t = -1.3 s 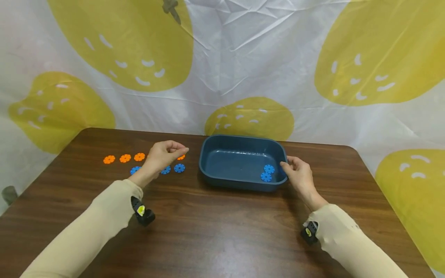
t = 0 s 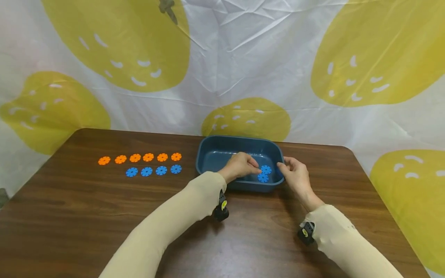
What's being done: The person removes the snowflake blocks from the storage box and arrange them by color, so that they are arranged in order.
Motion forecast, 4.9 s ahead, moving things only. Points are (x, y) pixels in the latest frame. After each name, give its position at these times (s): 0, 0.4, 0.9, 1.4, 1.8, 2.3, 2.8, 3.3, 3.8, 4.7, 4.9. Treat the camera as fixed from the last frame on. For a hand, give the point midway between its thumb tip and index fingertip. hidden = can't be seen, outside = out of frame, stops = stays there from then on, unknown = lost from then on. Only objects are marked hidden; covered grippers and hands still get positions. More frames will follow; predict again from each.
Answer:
left hand: (260, 169) (262, 171) (262, 175) stops

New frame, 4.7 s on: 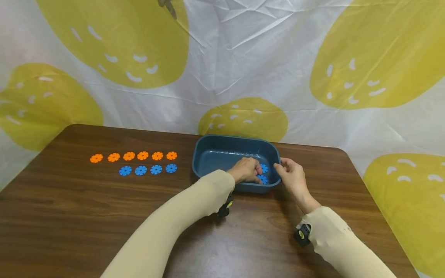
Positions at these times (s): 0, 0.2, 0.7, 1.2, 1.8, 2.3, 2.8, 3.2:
blue snowflake block: (262, 179) (262, 179) (263, 179) (264, 179) (265, 179) (265, 175) (260, 163) (253, 157)
left hand: (261, 177) (261, 177) (261, 177) (261, 177) (262, 175) (263, 171) (257, 162) (250, 156)

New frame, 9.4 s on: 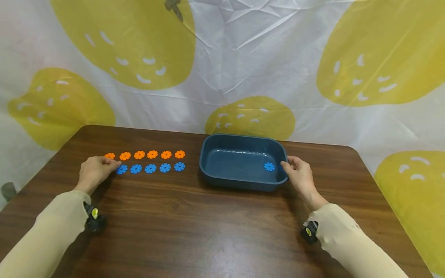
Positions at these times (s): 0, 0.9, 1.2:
left hand: (128, 164) (179, 146) (200, 145)

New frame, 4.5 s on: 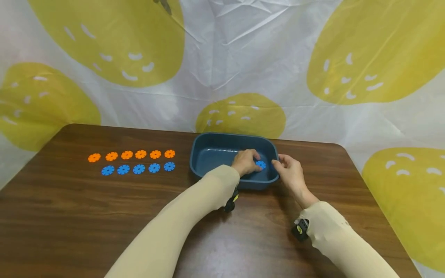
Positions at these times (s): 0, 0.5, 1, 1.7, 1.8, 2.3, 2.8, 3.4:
blue snowflake block: (261, 165) (259, 165) (259, 165) (261, 165) (261, 165) (261, 161) (260, 158) (253, 156)
left hand: (261, 163) (260, 164) (260, 164) (261, 163) (260, 162) (261, 158) (259, 156) (251, 154)

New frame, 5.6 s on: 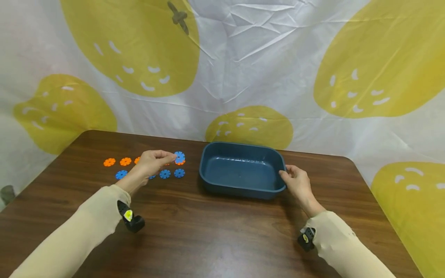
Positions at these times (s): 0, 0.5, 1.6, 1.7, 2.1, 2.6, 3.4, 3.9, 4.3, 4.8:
blue snowflake block: (179, 157) (156, 161) (115, 167) (111, 168) (107, 171) stops
left hand: (181, 156) (160, 159) unknown

